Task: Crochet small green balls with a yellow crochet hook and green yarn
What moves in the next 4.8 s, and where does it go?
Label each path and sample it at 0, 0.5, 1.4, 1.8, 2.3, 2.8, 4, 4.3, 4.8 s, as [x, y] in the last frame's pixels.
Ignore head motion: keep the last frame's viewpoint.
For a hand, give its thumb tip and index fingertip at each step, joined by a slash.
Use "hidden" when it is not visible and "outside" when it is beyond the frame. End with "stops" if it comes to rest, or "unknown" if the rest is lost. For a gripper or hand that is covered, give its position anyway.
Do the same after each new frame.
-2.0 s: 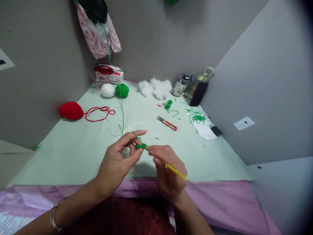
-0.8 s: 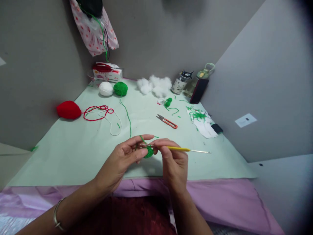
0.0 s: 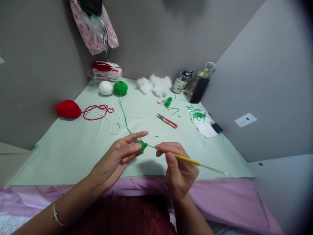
yellow crochet hook: [186, 159] [178, 165] [175, 176] [189, 156] [183, 163] [178, 142] [186, 151] [180, 152] [178, 150]
small green crochet piece: [143, 147] [146, 150] [142, 150] [145, 149] [144, 149] [147, 151] [147, 150] [149, 152] [150, 153]
left hand: [146, 145]/[148, 133] [150, 145]/[152, 137] [149, 151]/[146, 133] [149, 148]/[151, 135] [149, 145]/[152, 136] [150, 148]/[152, 137] [150, 147]/[151, 135] [152, 149]/[152, 132] [153, 153]/[155, 137]
right hand: [163, 151]/[155, 147] [160, 154]/[154, 148] [155, 160]/[146, 155] [167, 150]/[159, 150] [162, 153]/[157, 149] [170, 142]/[162, 145] [166, 148]/[159, 147] [162, 148]/[156, 147] [164, 147]/[157, 148]

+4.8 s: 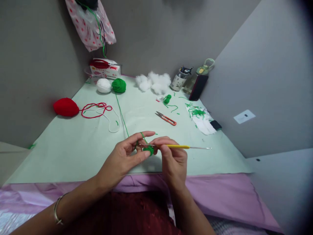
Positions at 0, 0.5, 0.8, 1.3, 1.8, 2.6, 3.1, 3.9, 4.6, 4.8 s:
yellow crochet hook: [177, 146] [181, 142] [176, 165] [160, 178] [179, 139] [183, 151] [185, 149] [178, 142] [186, 160] [178, 148]
right hand: [162, 143]/[156, 145] [167, 143]/[158, 145] [160, 152]/[152, 148] [153, 154]/[147, 147] [171, 138]/[163, 140] [163, 148]/[154, 147] [166, 146]/[158, 147] [164, 141]/[156, 142] [163, 151]/[156, 147] [164, 145]/[156, 145]

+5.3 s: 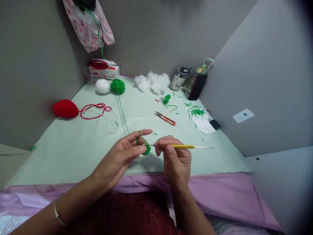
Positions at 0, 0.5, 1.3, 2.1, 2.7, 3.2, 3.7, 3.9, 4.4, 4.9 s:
yellow crochet hook: [180, 147] [182, 143] [165, 174] [182, 144] [168, 182] [180, 151] [179, 151] [181, 141] [163, 180] [182, 150]
left hand: [149, 145]/[151, 132] [147, 149]/[150, 135] [151, 147]/[151, 132] [149, 149]/[150, 133] [149, 150]/[147, 130] [153, 148]/[152, 130] [152, 145]/[153, 131] [152, 146]/[154, 134] [153, 149]/[150, 131] [154, 150]/[153, 132]
right hand: [166, 145]/[159, 145] [168, 144]/[159, 144] [153, 154]/[147, 147] [169, 144]/[160, 145] [153, 159]/[145, 153] [161, 147]/[154, 145] [165, 146]/[159, 145] [170, 141]/[162, 141] [155, 158]/[148, 152] [162, 148]/[154, 146]

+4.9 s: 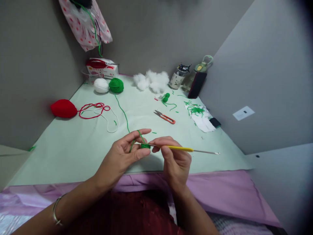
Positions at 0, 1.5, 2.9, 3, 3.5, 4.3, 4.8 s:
yellow crochet hook: [179, 148] [177, 151] [180, 166] [188, 148] [185, 156] [177, 144] [180, 140]
small green crochet piece: [145, 147] [147, 150] [146, 147] [145, 147] [143, 146] [149, 152] [147, 149]
left hand: [152, 148]/[151, 131] [151, 148]/[151, 133] [148, 143]/[150, 133] [148, 143]/[150, 132] [147, 142]/[151, 133] [151, 149]/[154, 135] [149, 146]/[150, 135]
right hand: [159, 146]/[151, 144] [161, 147]/[153, 146] [163, 152]/[154, 147] [169, 146]/[159, 145] [163, 148]/[156, 145] [166, 142]/[158, 143] [171, 140]/[162, 142]

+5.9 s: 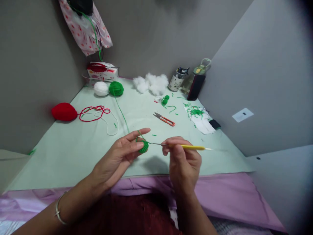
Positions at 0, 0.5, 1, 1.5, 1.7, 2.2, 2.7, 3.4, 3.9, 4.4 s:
yellow crochet hook: [190, 148] [174, 140] [174, 142] [183, 146] [181, 163] [179, 153] [185, 150] [182, 156] [184, 168] [181, 144]
small green crochet piece: [144, 147] [149, 151] [150, 153] [147, 152] [144, 150] [148, 152] [144, 149] [144, 151] [142, 149] [146, 154]
left hand: [148, 144]/[150, 132] [151, 148]/[151, 134] [151, 150]/[148, 130] [148, 148]/[147, 130] [147, 150]/[145, 132] [150, 147]/[149, 132] [149, 146]/[149, 135] [147, 148]/[148, 137] [147, 145]/[148, 133] [152, 154]/[153, 132]
right hand: [170, 145]/[163, 144] [166, 139]/[159, 141] [166, 141]/[158, 143] [170, 146]/[161, 147] [161, 156]/[153, 152] [165, 148]/[157, 148] [165, 148]/[158, 147] [164, 152]/[156, 149] [163, 157]/[156, 152] [171, 144]/[162, 145]

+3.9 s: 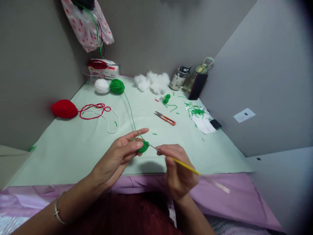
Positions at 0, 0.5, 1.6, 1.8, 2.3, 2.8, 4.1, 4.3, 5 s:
yellow crochet hook: [186, 166] [183, 143] [183, 144] [183, 146] [192, 151] [188, 149] [193, 157] [195, 157] [182, 182]
small green crochet piece: [144, 147] [147, 152] [149, 151] [150, 151] [149, 152] [149, 152] [148, 152] [149, 151] [151, 153]
left hand: [149, 143]/[149, 131] [154, 152]/[154, 130] [151, 146]/[150, 128] [153, 147]/[152, 132] [152, 146]/[149, 143] [151, 147]/[148, 146] [151, 146]/[150, 147] [152, 146]/[149, 147] [156, 148]/[151, 143]
right hand: [165, 155]/[157, 150] [173, 142]/[164, 143] [172, 143]/[167, 142] [168, 143]/[163, 143] [173, 142]/[170, 141] [170, 146]/[166, 146] [171, 150]/[165, 150] [171, 151]/[166, 151] [158, 158]/[153, 154]

